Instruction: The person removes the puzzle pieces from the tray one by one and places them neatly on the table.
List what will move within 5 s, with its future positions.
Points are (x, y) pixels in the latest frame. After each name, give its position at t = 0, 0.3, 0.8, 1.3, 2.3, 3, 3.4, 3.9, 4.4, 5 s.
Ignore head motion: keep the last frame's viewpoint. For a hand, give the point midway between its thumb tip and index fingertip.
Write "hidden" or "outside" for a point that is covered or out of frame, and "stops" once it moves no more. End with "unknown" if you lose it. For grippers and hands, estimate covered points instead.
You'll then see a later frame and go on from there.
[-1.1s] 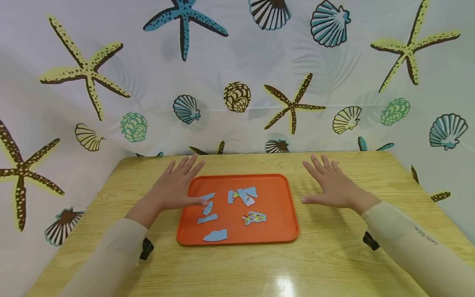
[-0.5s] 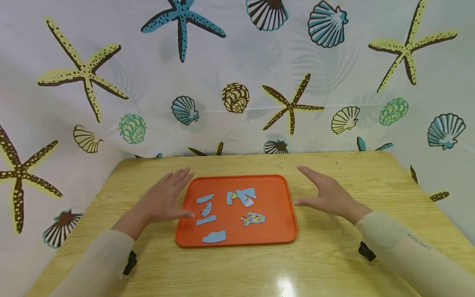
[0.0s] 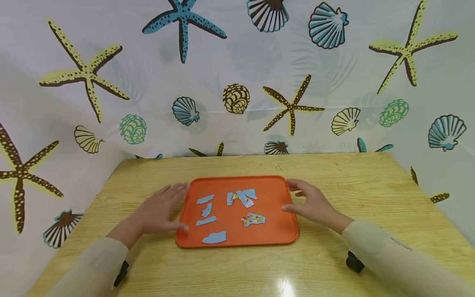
colorful patterned puzzle piece: (254, 219) (254, 219) (254, 219) (254, 219) (254, 219) (256, 216) (258, 209) (259, 207) (266, 199) (277, 192)
right hand: (266, 189) (259, 193) (251, 201) (247, 209) (244, 212) (247, 209) (249, 203) (251, 200) (256, 194) (266, 187)

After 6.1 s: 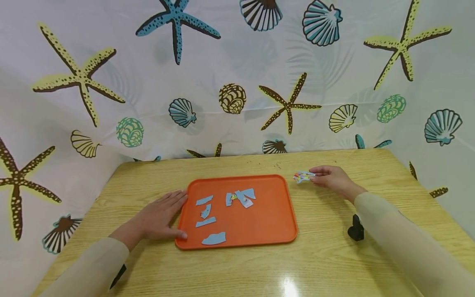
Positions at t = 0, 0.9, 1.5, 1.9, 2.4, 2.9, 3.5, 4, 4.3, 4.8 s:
right hand: (291, 172) (292, 174) (290, 174) (290, 174) (291, 175) (291, 175) (286, 170) (274, 169) (266, 172) (251, 177)

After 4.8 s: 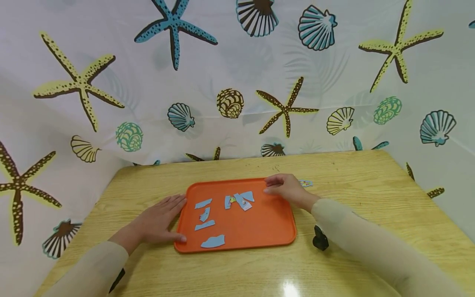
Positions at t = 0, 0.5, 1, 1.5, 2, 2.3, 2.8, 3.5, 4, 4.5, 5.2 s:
triangular light blue puzzle piece: (248, 196) (248, 196) (248, 196) (248, 196) (248, 195) (249, 194) (251, 190) (252, 191) (261, 184) (273, 177) (304, 173)
right hand: (250, 182) (241, 186) (237, 189) (236, 191) (237, 191) (238, 189) (240, 186) (241, 186) (249, 180) (261, 173) (289, 170)

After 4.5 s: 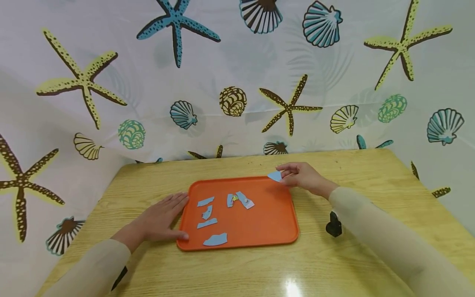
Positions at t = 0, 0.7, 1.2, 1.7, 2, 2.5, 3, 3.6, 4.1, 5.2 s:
triangular light blue puzzle piece: (275, 176) (307, 172) (321, 175) (328, 178) (328, 181) (327, 179) (327, 178) (328, 181) (328, 184) hidden
right hand: (263, 172) (291, 168) (304, 169) (310, 173) (309, 175) (309, 175) (308, 174) (308, 177) (309, 177) (287, 173)

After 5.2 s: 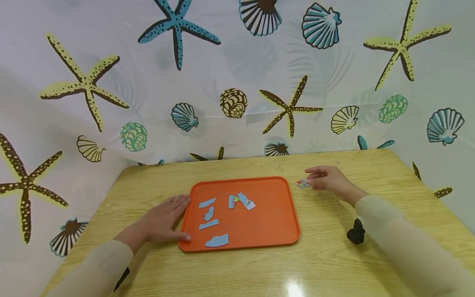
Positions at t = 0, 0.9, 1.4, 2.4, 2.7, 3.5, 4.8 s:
long light blue puzzle piece: (246, 201) (246, 201) (246, 201) (246, 201) (246, 201) (248, 201) (265, 185)
right hand: (288, 173) (244, 190) (233, 196) (234, 200) (235, 200) (237, 199) (254, 184)

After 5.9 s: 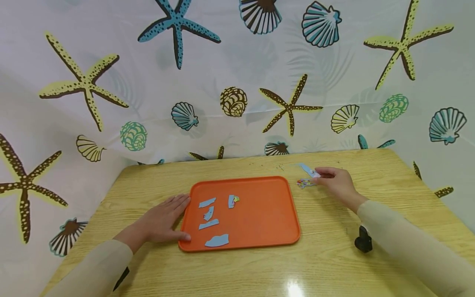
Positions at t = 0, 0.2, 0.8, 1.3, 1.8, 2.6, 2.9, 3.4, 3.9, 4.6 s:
long light blue puzzle piece: (310, 171) (320, 169) (335, 171) (342, 176) (346, 179) stops
right hand: (295, 171) (302, 170) (317, 172) (324, 175) (326, 177) (327, 179) (327, 179) (327, 179) (327, 179) (321, 173)

